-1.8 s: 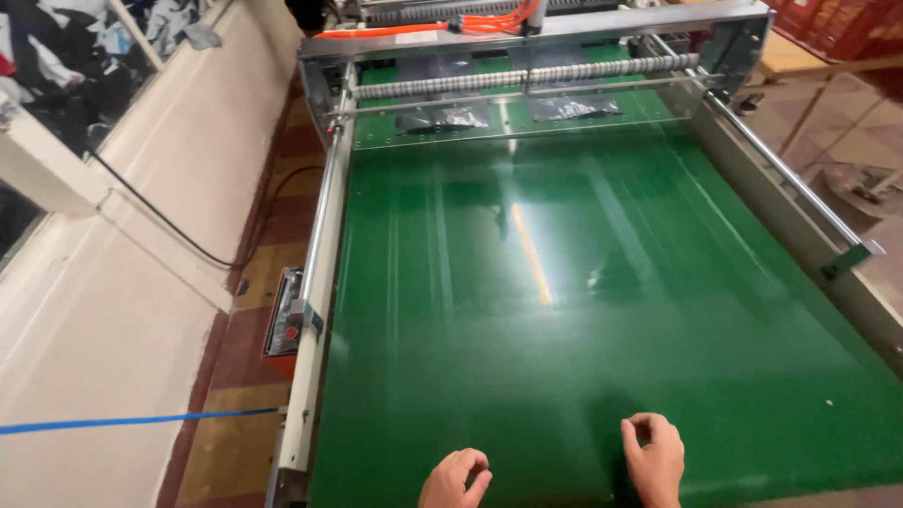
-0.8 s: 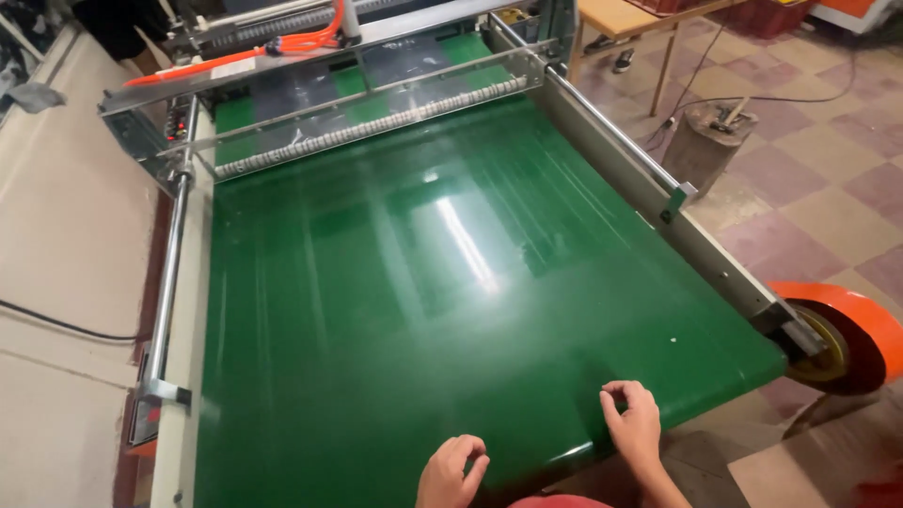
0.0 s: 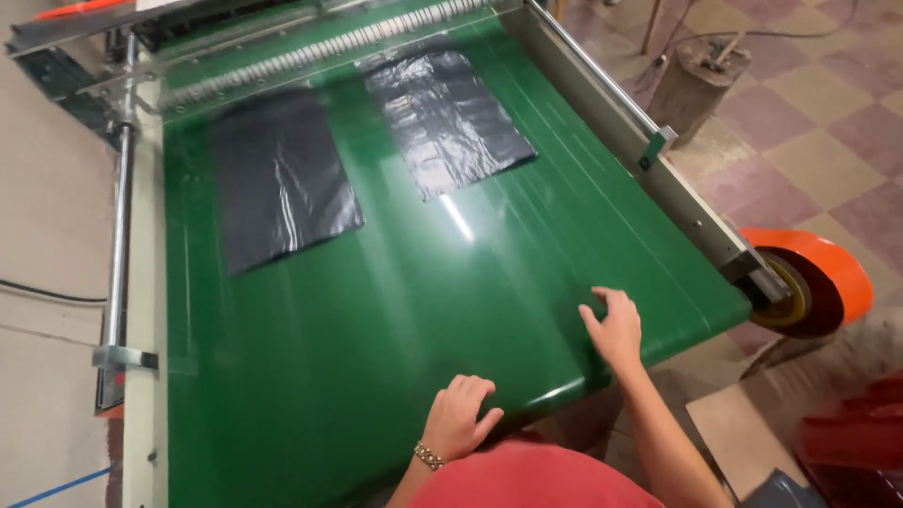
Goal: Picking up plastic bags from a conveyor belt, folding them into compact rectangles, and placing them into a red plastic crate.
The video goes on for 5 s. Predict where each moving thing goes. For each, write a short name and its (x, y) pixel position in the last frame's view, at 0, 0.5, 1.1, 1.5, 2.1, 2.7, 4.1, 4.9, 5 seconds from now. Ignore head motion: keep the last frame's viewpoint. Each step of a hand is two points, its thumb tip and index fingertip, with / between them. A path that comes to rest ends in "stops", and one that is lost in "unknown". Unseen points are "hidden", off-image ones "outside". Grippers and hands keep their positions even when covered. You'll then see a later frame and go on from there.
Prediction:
black plastic bag: (449, 120) (449, 120) (512, 245) (512, 256) (495, 279) (491, 267) (514, 295) (524, 306) (537, 308)
left hand: (499, 410)/(490, 395) (535, 423)/(534, 382) (560, 404)/(538, 367) (518, 386)/(508, 380) (425, 241)/(415, 239) (451, 240)/(432, 231) (500, 294)/(489, 268) (518, 366)/(506, 365) (527, 331)/(515, 333)
right hand: (584, 308)/(595, 291) (604, 285)/(642, 275) (618, 296)/(631, 288) (655, 312)/(630, 295) (517, 211)/(522, 194) (509, 211)/(519, 187) (500, 283)/(491, 266) (507, 366)/(499, 348) (520, 365)/(509, 354)

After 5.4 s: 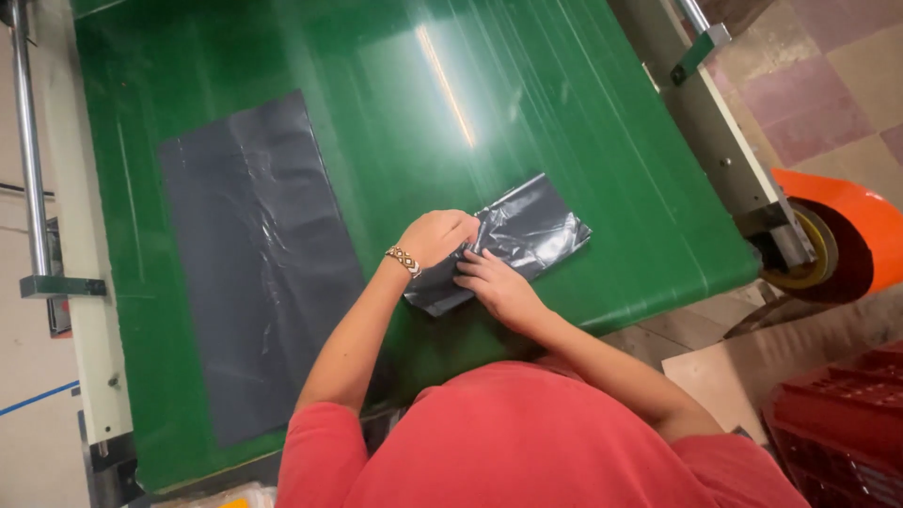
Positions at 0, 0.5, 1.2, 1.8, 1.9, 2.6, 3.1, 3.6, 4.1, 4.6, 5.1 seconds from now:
black plastic bag: (501, 243) (488, 241) (478, 241) (514, 243) (516, 242) (501, 249) stops
black plastic bag: (261, 265) (261, 265) (261, 265) (261, 265) (261, 265) (265, 268) (261, 252) (256, 298) (295, 253) (289, 254) (283, 259)
left hand: (478, 221)/(473, 243) (465, 323)/(447, 289) (446, 305)/(440, 303) (476, 235)/(475, 237) (480, 237)/(468, 242) (338, 415)/(297, 366) (242, 400)/(246, 379) (187, 438)/(195, 426) (179, 231)/(168, 220) (237, 261)/(225, 248) (227, 267)/(239, 251)
right hand: (471, 290)/(456, 281) (489, 295)/(468, 265) (493, 273)/(491, 266) (541, 266)/(537, 263) (546, 263)/(547, 262) (369, 386)/(337, 342) (331, 334)/(323, 326) (363, 366)/(362, 366) (271, 170)/(306, 176) (295, 191)/(304, 151) (258, 196)/(257, 184)

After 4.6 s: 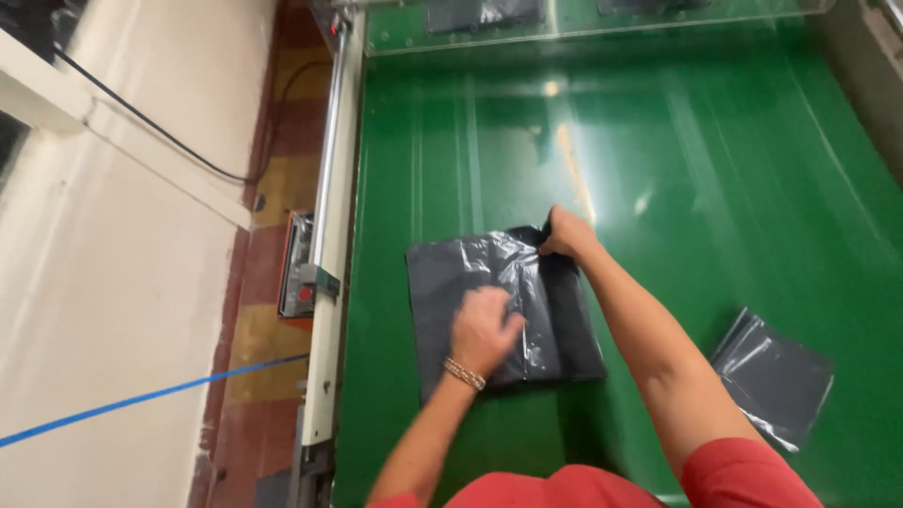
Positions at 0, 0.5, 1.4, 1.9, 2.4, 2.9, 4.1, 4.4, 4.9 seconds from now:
black plastic bag: (773, 378) (773, 378) (773, 378) (773, 378) (773, 378) (773, 378) (769, 365) (784, 378) outside
black plastic bag: (505, 310) (506, 317) (502, 354) (538, 392) (553, 368) (743, 438) (743, 366) (758, 378) outside
left hand: (523, 316)/(508, 299) (498, 316)/(506, 303) (462, 413)/(452, 397) (511, 364)/(522, 391) (538, 359)/(522, 346) (729, 423)/(706, 412) (772, 348)/(734, 321) (761, 352)/(744, 334) outside
right hand: (538, 255)/(554, 222) (542, 258)/(545, 247) (568, 393)/(553, 368) (548, 452)/(531, 439) (581, 392)/(572, 389) (780, 467)/(812, 457) (792, 383)/(809, 378) (826, 414)/(882, 387) outside

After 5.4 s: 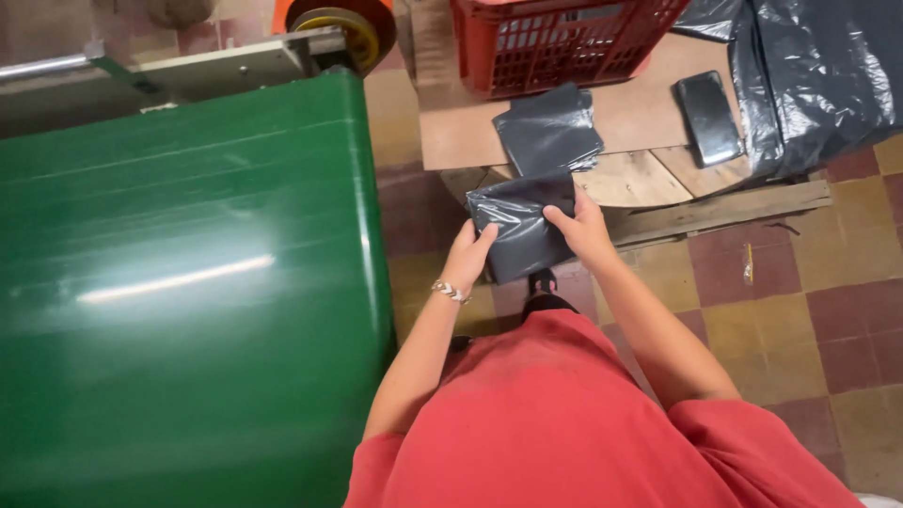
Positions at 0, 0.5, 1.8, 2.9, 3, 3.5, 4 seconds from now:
black plastic bag: (522, 226) (542, 140) (567, 129) (551, 146) stops
black plastic bag: (522, 227) (541, 140) (567, 130) (551, 146) stops
left hand: (496, 224)/(488, 215) (521, 143)/(506, 147) (562, 113)/(543, 87) (337, 491)/outside (344, 506)/outside outside outside
right hand: (544, 206)/(550, 187) (570, 111)/(571, 100) (579, 118)/(586, 100) (412, 412)/(380, 408) (387, 445)/(350, 439) (331, 478)/(287, 469) (395, 505)/(342, 506)

